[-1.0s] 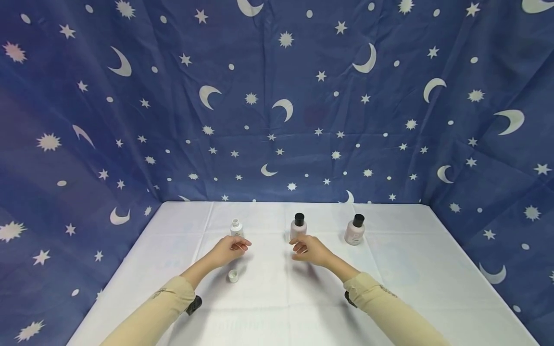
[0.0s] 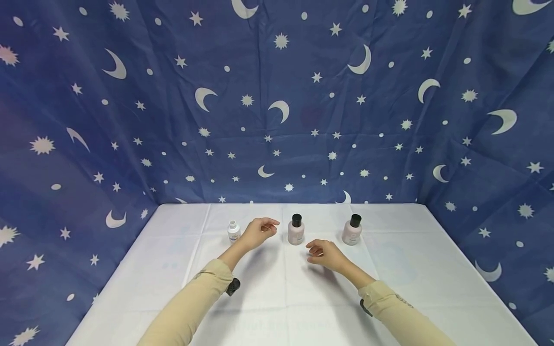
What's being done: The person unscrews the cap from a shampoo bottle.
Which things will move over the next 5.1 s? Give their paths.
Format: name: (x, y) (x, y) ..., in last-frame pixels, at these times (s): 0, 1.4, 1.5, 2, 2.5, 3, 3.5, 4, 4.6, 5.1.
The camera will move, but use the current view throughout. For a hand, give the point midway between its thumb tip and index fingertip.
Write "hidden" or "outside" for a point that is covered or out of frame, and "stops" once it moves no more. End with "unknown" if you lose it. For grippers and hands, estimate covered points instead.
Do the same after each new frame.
left hand: (276, 228) (299, 216) (299, 216) (298, 216) (297, 213) (295, 211) (295, 210) (296, 214) (297, 215) (295, 220)
right hand: (306, 253) (296, 230) (295, 230) (294, 229) (294, 227) (293, 227) (294, 226) (294, 230) (294, 234) (290, 237)

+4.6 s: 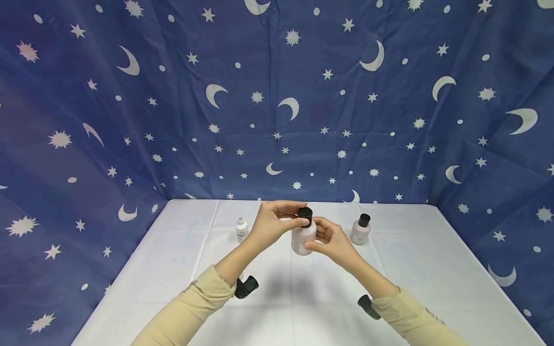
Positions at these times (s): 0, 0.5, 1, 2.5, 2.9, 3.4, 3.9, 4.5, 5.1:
pale pink shampoo bottle: (304, 236) (301, 240) (301, 263) (304, 242) (304, 246) stops
black bottle cap: (305, 215) (304, 220) (301, 242) (301, 222) (301, 227) (300, 233) (301, 230) stops
left hand: (306, 213) (304, 218) (306, 240) (304, 215) (301, 220) (299, 229) (299, 236) (300, 229) (305, 222)
right hand: (302, 232) (299, 235) (300, 256) (303, 237) (302, 241) stops

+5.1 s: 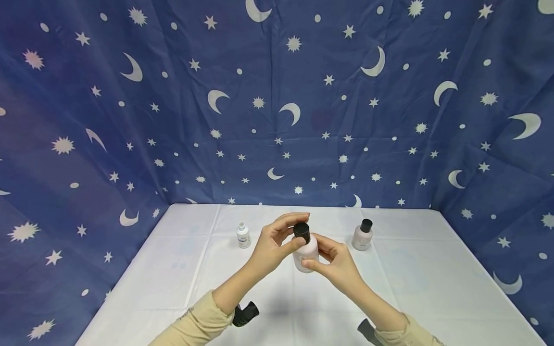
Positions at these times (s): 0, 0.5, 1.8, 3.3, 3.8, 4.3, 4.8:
pale pink shampoo bottle: (306, 252) (306, 253) (307, 256) (306, 258) (303, 260) stops
black bottle cap: (301, 233) (303, 234) (303, 237) (301, 239) (298, 240) stops
left hand: (306, 227) (305, 223) (305, 234) (303, 240) (304, 237) (295, 227) (303, 240)

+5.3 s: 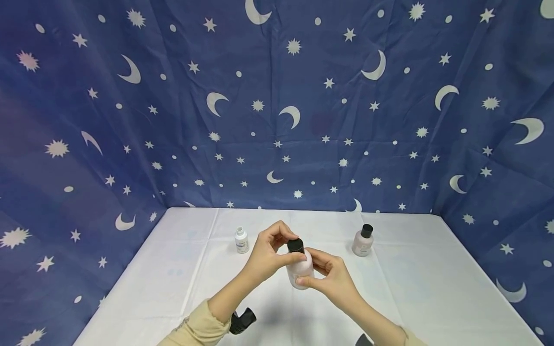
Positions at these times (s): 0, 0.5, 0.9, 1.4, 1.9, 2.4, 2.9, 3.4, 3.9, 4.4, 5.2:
left hand: (300, 249) (303, 238) (298, 233) (303, 242) (303, 247) (299, 234) (296, 243) (298, 245) (296, 238) (292, 236) (295, 243)

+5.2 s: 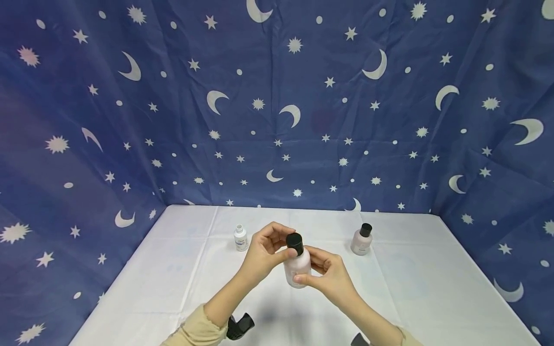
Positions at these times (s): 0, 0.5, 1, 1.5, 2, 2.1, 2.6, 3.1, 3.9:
left hand: (294, 242) (299, 235) (296, 225) (297, 235) (298, 235) (297, 234) (297, 233) (297, 234) (291, 238)

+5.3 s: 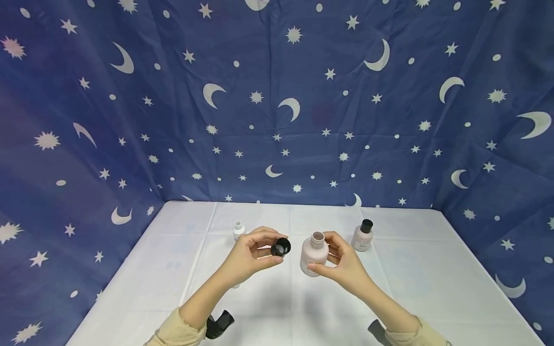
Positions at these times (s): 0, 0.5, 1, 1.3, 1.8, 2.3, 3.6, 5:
pale pink shampoo bottle: (314, 255) (314, 251) (314, 246) (312, 244) (308, 237) (305, 233) stops
black bottle cap: (280, 247) (282, 253) (285, 266) (289, 275) (294, 279) (296, 272) (300, 283) (303, 279)
left hand: (285, 249) (284, 253) (288, 268) (291, 276) (297, 279) (298, 273) (302, 285) (303, 282)
right hand: (310, 252) (310, 247) (310, 245) (309, 242) (307, 235) (304, 231) stops

